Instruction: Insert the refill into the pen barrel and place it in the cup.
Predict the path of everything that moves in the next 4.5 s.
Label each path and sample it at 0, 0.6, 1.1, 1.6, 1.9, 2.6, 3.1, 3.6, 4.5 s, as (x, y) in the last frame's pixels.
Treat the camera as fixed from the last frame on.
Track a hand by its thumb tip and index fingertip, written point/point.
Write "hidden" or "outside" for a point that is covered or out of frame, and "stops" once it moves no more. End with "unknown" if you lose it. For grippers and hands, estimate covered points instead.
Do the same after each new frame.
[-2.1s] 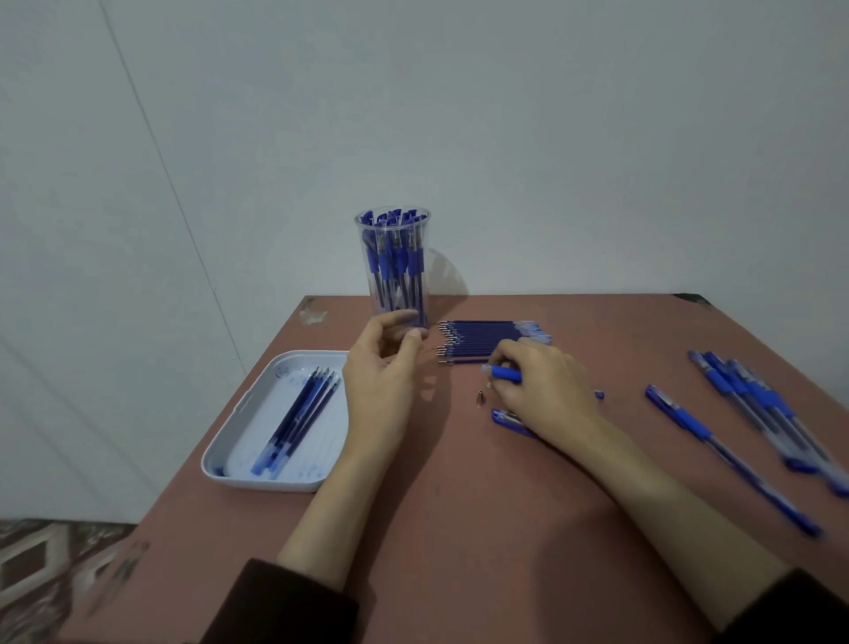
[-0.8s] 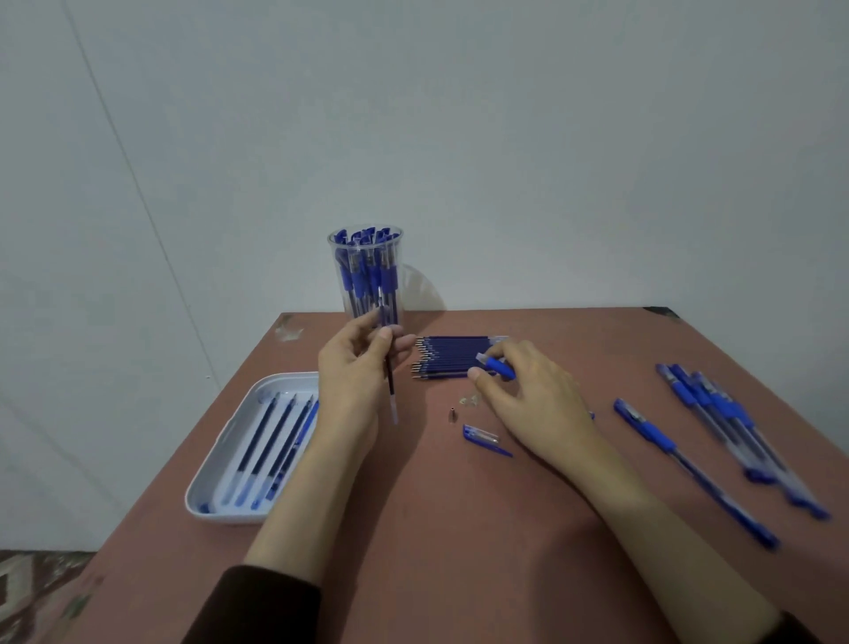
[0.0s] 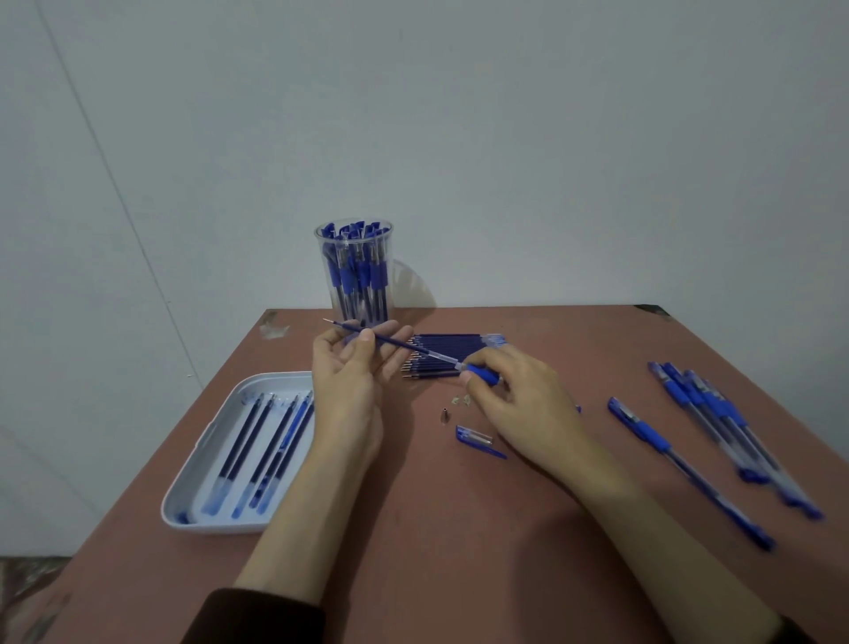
clear pen with blue grip: (490, 378) (492, 382) (494, 386) (500, 389) (502, 389) (502, 387) (507, 380) (499, 392) (477, 386)
blue ink refill: (394, 341) (397, 349) (399, 353) (402, 351) (403, 351) (448, 360) (469, 356) hidden hidden
small metal pen tip: (444, 416) (444, 416) (444, 416) (444, 416) (444, 416) hidden hidden (442, 368) (441, 370)
left hand: (366, 326)/(361, 319) (372, 333)/(364, 324) (372, 335)/(365, 327) (378, 334)/(372, 327) (378, 335)/(372, 326) (438, 355)/(436, 339) (443, 394)/(459, 385) (444, 373)/(450, 355) (453, 364)/(441, 340)
right hand: (466, 369)/(463, 375) (470, 376)/(463, 373) (471, 383)/(462, 375) (463, 375)/(456, 379) (463, 377)/(463, 383) (466, 371)/(458, 372) (473, 363)/(467, 370) (458, 379)/(456, 382) (451, 384)/(457, 376)

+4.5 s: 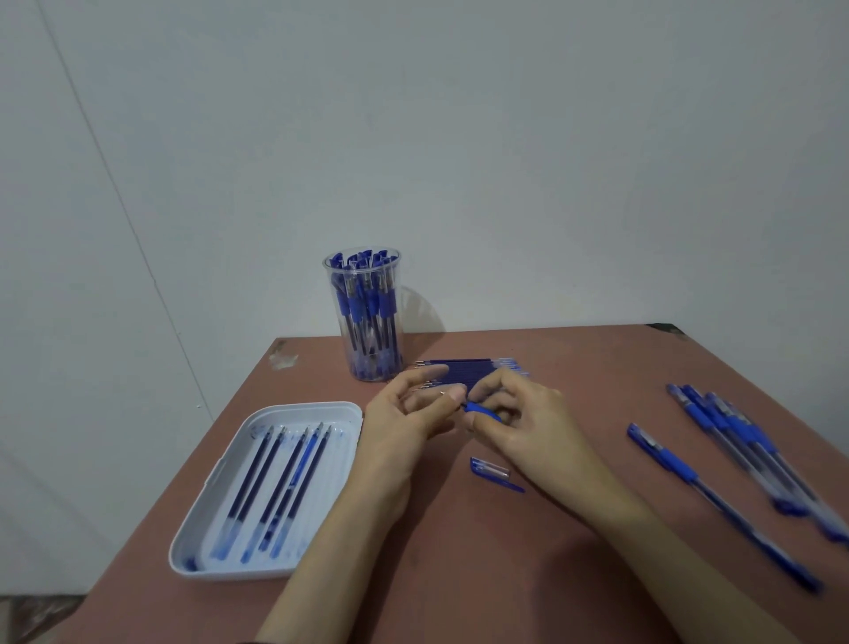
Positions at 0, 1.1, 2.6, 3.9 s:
clear pen with blue grip: (491, 416) (478, 396) (537, 398) (521, 417)
clear and blue pen cap: (495, 473) (495, 473) (456, 406) (459, 418)
small metal pen tip: (454, 400) (449, 388) (492, 399) hidden
left hand: (465, 393)/(452, 368) (468, 393)/(448, 367) (468, 410)/(460, 397) (477, 425)/(480, 410)
right hand: (464, 413)/(470, 405) (466, 401)/(463, 404) (514, 393)/(504, 398) (490, 411)/(477, 399)

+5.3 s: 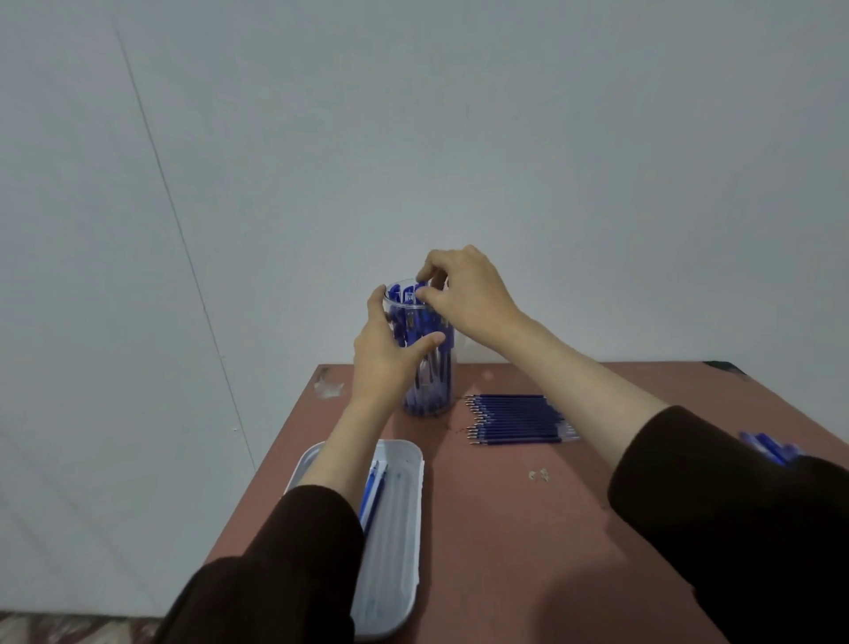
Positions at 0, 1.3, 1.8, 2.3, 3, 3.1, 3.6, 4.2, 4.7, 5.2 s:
clear pen with blue grip: hidden (681, 477) (599, 469) (609, 473) (619, 477) (613, 496) (564, 454) (574, 455) (602, 466) (622, 449)
clear and blue pen cap: hidden (632, 457) (530, 446) (541, 454) (586, 526) stops
small metal pen tip: hidden hidden hidden (560, 454) (545, 407) (536, 417) (517, 419) (526, 422) (528, 437) hidden
left hand: (443, 334)/(390, 282) (573, 459)/(578, 417) (513, 449)/(526, 423) (522, 452)/(528, 429) (556, 430)/(554, 414) (553, 430)/(559, 416) (539, 428)/(530, 420) (529, 430)/(511, 390) (527, 426)/(527, 430) (543, 489)/(540, 456)
right hand: (420, 280)/(419, 282) (630, 452)/(642, 452) (530, 448)/(516, 437) (539, 460)/(534, 443) (559, 425)/(554, 448) (554, 431)/(549, 465) (535, 441)/(523, 447) (537, 438)/(533, 442) (541, 451)/(543, 442) (570, 428)/(571, 421)

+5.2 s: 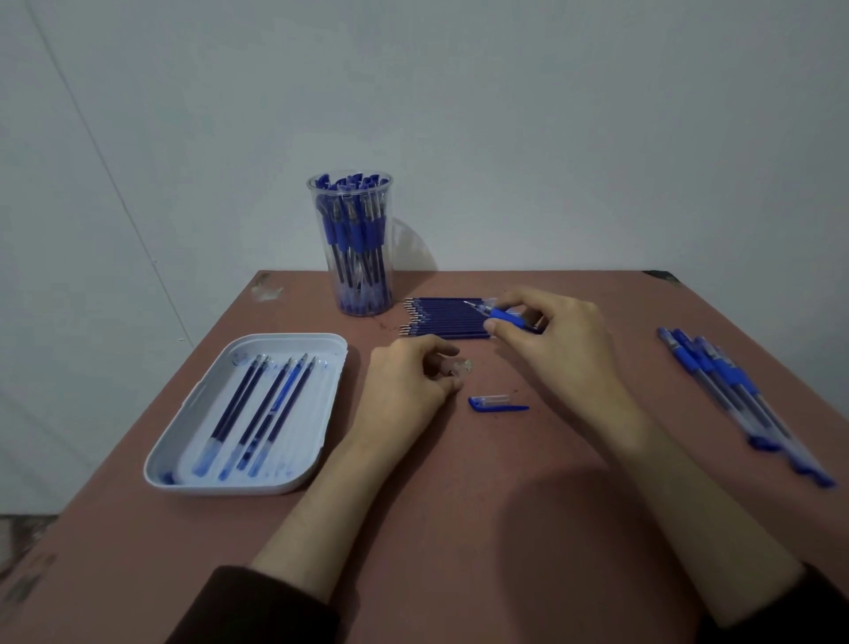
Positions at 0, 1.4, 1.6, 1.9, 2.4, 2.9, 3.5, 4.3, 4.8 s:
clear pen with blue grip: (523, 324) (554, 325) (565, 311) (501, 330) (485, 340) (477, 334) (483, 335) (492, 314) (489, 318)
dark blue ink refill: (474, 307) (443, 305) (433, 305) (434, 311) (434, 346) (442, 344) (452, 340) stops
blue ink refill: (256, 418) (256, 418) (256, 418) (256, 418) (256, 418) (256, 418) (298, 369) (382, 275) (382, 283)
left hand: (461, 374)/(462, 346) (382, 289)/(390, 294) (380, 289)/(386, 294) (415, 301)/(418, 298) (390, 286)/(377, 259) (379, 291)/(378, 264) (289, 392)/(283, 400) (369, 265)/(371, 259) (371, 273)/(372, 267)
right hand: (489, 317)/(491, 310) (541, 329)/(529, 337) (554, 309)/(538, 308) (459, 325)/(447, 314) (462, 335)/(453, 333) (440, 330)/(457, 334) (444, 335)/(453, 340) (471, 313)/(464, 310) (466, 316)/(458, 312)

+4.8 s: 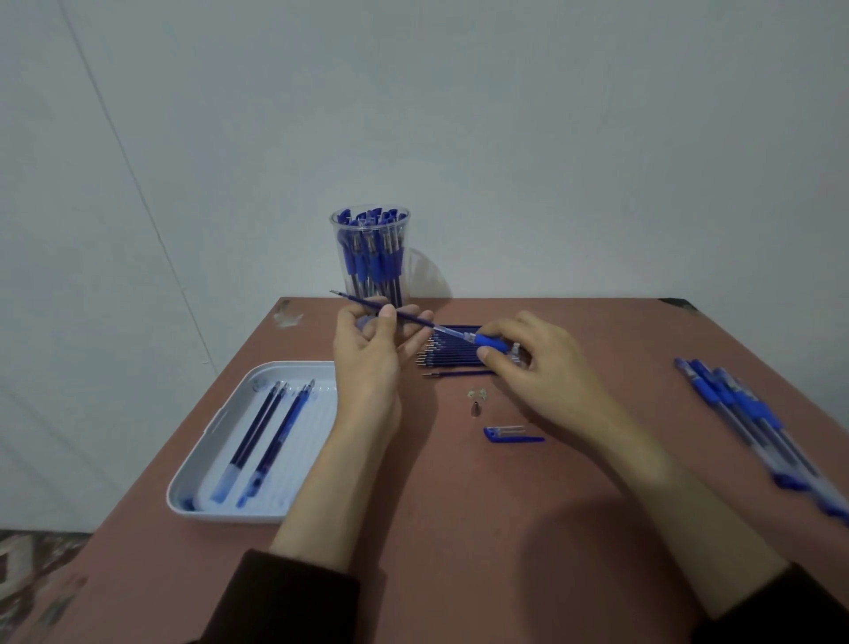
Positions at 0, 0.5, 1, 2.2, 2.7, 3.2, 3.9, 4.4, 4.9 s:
clear pen with blue grip: (504, 348) (509, 347) (507, 353) (513, 350) (490, 343) (484, 333) (505, 364) (544, 355) (536, 350)
clear and blue pen cap: (511, 434) (511, 434) (511, 434) (511, 434) (511, 434) (511, 434) (511, 434) (512, 435) (451, 361)
small metal pen tip: (476, 409) (476, 409) (476, 409) (468, 340) (464, 330) (458, 313) (453, 321) (507, 299) (483, 348)
blue ink refill: (399, 315) (405, 318) (424, 326) hidden hidden hidden hidden hidden hidden
left hand: (389, 304)/(390, 299) (393, 308)/(394, 301) (412, 314)/(414, 310) (463, 341)/(456, 317) (462, 327)/(440, 293) (466, 322)/(468, 322) (466, 316)/(472, 322) (521, 417)/(507, 392) (463, 363)/(461, 353)
right hand: (482, 346)/(473, 342) (490, 345)/(481, 339) (480, 351)/(471, 344) (487, 349)/(477, 345) (474, 342)/(455, 340) (474, 330)/(475, 338) (474, 335)/(470, 349) (519, 318)/(519, 330) (505, 353)/(505, 351)

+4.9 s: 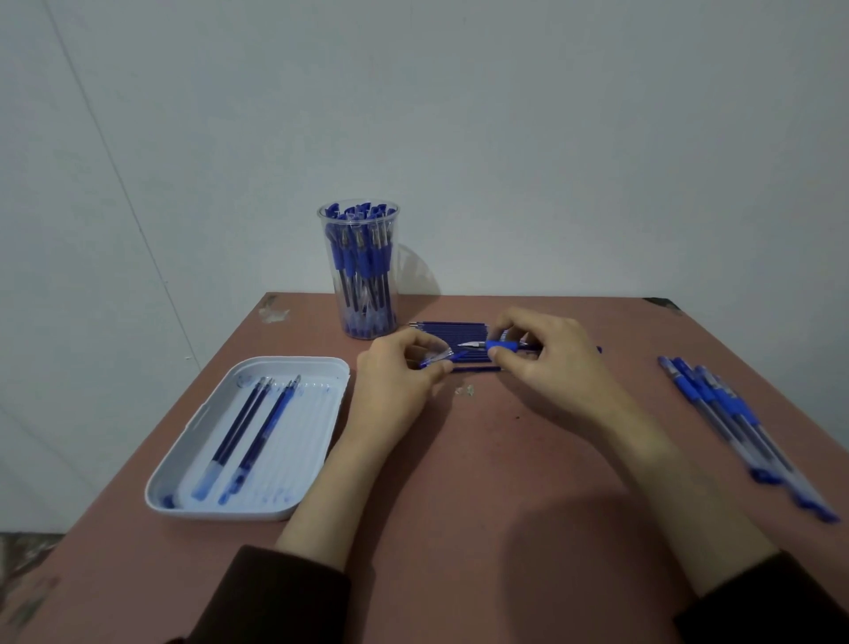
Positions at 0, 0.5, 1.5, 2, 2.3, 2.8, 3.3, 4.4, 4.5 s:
clear pen with blue grip: (523, 347) (511, 354) (494, 361) (418, 149) (361, 193) (360, 231) hidden hidden hidden
clear and blue pen cap: (439, 357) (452, 361) (444, 361) (417, 71) (350, 132) (350, 180) hidden hidden hidden
left hand: (451, 360)/(449, 349) (457, 363)/(459, 349) (457, 364)/(457, 348) (376, 255)/(309, 207) (381, 261)/(331, 217) (381, 261)/(330, 219) (382, 262)/(312, 216) (529, 377)/(556, 371) (529, 378)/(556, 371)
right hand: (493, 349)/(492, 348) (490, 355)/(480, 356) (468, 359)/(456, 358) (417, 133)/(420, 106) (362, 167)/(359, 140) (345, 191)/(338, 180) (388, 206)/(375, 196) (697, 376)/(703, 378) (683, 375)/(690, 375)

